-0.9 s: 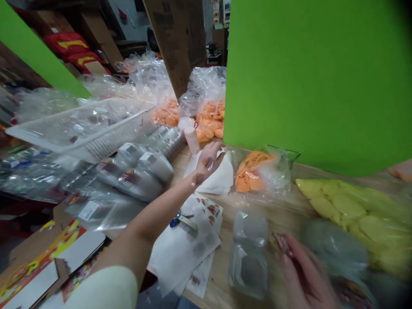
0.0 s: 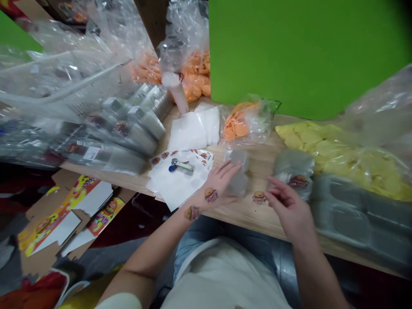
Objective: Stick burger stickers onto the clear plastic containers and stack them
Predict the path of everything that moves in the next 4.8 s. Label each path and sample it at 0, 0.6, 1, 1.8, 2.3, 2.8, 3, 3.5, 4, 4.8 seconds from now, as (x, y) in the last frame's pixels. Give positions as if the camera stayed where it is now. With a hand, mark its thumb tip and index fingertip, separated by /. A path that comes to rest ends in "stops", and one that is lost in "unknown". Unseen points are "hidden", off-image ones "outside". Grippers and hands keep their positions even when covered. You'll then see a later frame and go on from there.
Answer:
clear plastic container: (236, 172) (236, 172) (236, 172) (231, 184) (297, 177) (286, 178) stops
clear plastic container: hidden hidden hidden hidden (234, 178) (234, 178) (234, 178) (234, 178) (234, 178) (246, 191)
burger sticker: (211, 195) (199, 214) (202, 216) (182, 214) (217, 203) (244, 192) (255, 187) (233, 191) (232, 192) (252, 207)
burger sticker: (192, 213) (186, 232) (192, 237) (169, 245) (195, 227) (195, 231) (179, 227) (188, 228) (196, 233) (177, 222)
burger sticker: (259, 198) (234, 195) (233, 196) (237, 193) (301, 184) (296, 183) stops
left hand: (240, 202)/(240, 167) (228, 208)/(222, 181) (222, 198)/(224, 183) (214, 191)/(213, 183) (258, 198)/(252, 184) (244, 204)/(244, 197) (230, 194)/(236, 178) (229, 200)/(231, 181) (231, 194)/(231, 181) (243, 200)/(239, 199)
right hand: (264, 193)/(266, 180) (240, 189)/(244, 181) (240, 190)/(245, 183) (234, 205)/(247, 177) (296, 198)/(298, 175) (233, 216)/(225, 218) (261, 186)/(257, 179) (237, 185)/(242, 170) (235, 189)/(238, 174) (250, 221)/(263, 189)

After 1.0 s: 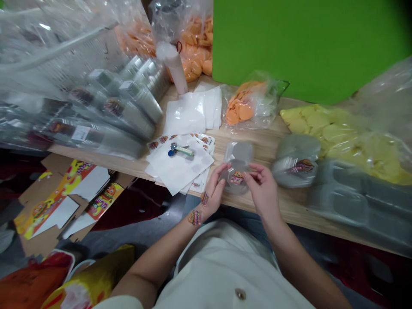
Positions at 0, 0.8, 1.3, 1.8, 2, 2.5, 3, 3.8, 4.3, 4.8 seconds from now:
clear plastic container: (237, 167) (236, 166) (306, 159) (302, 156) (302, 156) (302, 156) (302, 156) (302, 156) hidden hidden
clear plastic container: hidden hidden (241, 160) (241, 160) (241, 160) (241, 160) (241, 160) (254, 172) (299, 158) (299, 159)
burger sticker: (205, 198) (185, 196) (222, 184) (251, 173) (263, 168) (237, 174) (235, 175) (260, 188) (305, 166) (308, 165)
burger sticker: (195, 218) (172, 225) (199, 208) (200, 212) (183, 208) (191, 210) (199, 214) (182, 203) (196, 207) (218, 189)
burger sticker: (237, 179) (242, 176) (309, 166) (304, 165) (304, 165) (304, 165) (304, 165) (304, 165) hidden hidden
left hand: (225, 180)/(228, 165) (219, 173)/(216, 165) (266, 179)/(259, 166) (250, 185)/(251, 178) (235, 176)/(242, 159) (233, 183)/(236, 164) (234, 177)/(235, 164) (251, 181)/(246, 180) (257, 173)/(255, 162) (249, 186)/(255, 182)
right hand: (245, 173)/(249, 166) (238, 187)/(254, 158) (302, 180)/(306, 157) (242, 196)/(234, 198) (270, 167)/(265, 161) (241, 168)/(246, 153) (239, 171)/(242, 157) (256, 202)/(273, 169) (307, 178)/(309, 158) unknown

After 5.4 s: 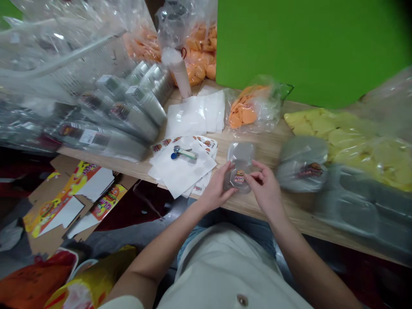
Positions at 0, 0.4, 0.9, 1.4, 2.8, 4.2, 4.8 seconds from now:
white burger sticker sheet: (183, 167) (183, 167) (183, 167) (183, 167) (183, 167) (183, 167) (169, 166)
clear plastic container: (240, 167) (240, 167) (241, 166) (245, 171) (308, 163) (290, 166) (290, 166)
keys with blue and green tags: (184, 154) (184, 154) (184, 154) (184, 154) (184, 154) (184, 154) (163, 110)
burger sticker: (239, 179) (238, 179) (239, 179) (255, 189) (324, 177) hidden (290, 174)
left hand: (238, 190)/(232, 163) (235, 186)/(232, 164) (236, 180)/(234, 163) (247, 185)/(245, 180) (238, 163)/(230, 160) (176, 198)/(178, 186) (132, 175)/(135, 174)
right hand: (245, 174)/(251, 162) (245, 177)/(252, 167) (249, 182)/(266, 162) (246, 201)/(256, 172) (303, 188)/(317, 157) unknown

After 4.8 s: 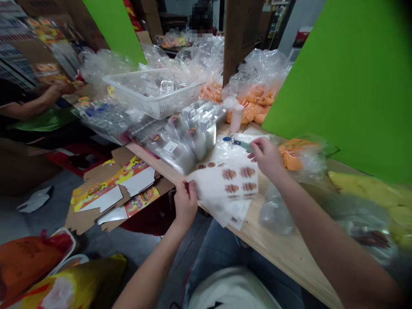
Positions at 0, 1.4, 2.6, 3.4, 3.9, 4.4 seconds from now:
white burger sticker sheet: (222, 187) (215, 237) (217, 238) (220, 203) (223, 253) (212, 244)
keys with blue and green tags: (238, 143) (234, 194) stops
burger sticker: hidden hidden hidden (187, 249) (169, 249) (172, 254)
burger sticker: hidden hidden hidden hidden (232, 209) (221, 207)
left hand: (193, 185)/(193, 185) (207, 222)/(208, 221) (226, 239)/(225, 243) (232, 221)/(229, 222) (225, 259)/(231, 238) (227, 224)/(225, 227)
right hand: (252, 145)/(250, 147) (222, 226)/(214, 216) (234, 229)/(228, 222) (201, 262)/(183, 257) (235, 208)/(226, 189) (230, 223)/(224, 213)

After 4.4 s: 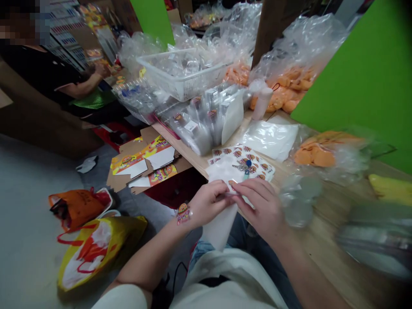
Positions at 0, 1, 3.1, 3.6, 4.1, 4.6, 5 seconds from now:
white burger sticker sheet: (220, 215) (230, 217) (248, 144) stops
white burger sticker sheet: (224, 169) (224, 169) (237, 209) (241, 206) (235, 196) (229, 187) (233, 156)
burger sticker: (184, 213) (176, 201) hidden (184, 200) (173, 192) (161, 184) (186, 232)
burger sticker: (233, 184) (199, 185) hidden (207, 180) hidden hidden hidden
burger sticker: hidden (253, 208) hidden (203, 207) (190, 188) (177, 169) (199, 214)
burger sticker: hidden hidden hidden hidden hidden (258, 202) (249, 182)
left hand: (237, 199)/(234, 203) (227, 209)/(233, 203) unknown
right hand: (240, 199)/(235, 189) (262, 191)/(241, 173) (246, 200)/(243, 185) (270, 187)/(266, 182) (201, 242)/(198, 219) (255, 174)/(253, 156) (263, 157)/(271, 145)

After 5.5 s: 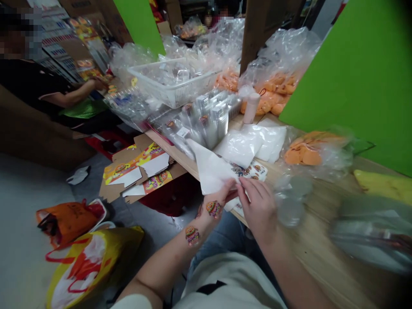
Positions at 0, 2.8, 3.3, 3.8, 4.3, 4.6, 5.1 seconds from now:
white burger sticker sheet: (214, 170) (234, 171) (235, 171) (235, 169) (241, 166) (236, 168) (228, 158)
burger sticker: (192, 235) hidden (179, 213) (179, 211) (191, 192) (198, 188) (162, 193)
burger sticker: (214, 209) hidden (205, 195) (203, 195) (213, 172) (221, 167) (179, 175)
burger sticker: hidden hidden hidden hidden (251, 198) (173, 223) (147, 228)
right hand: (239, 189)/(239, 180) (254, 184)/(253, 174) (252, 183)/(252, 176) (255, 182)/(252, 179) (247, 206)/(249, 187) (185, 242)/(170, 236) (257, 175)/(248, 170)

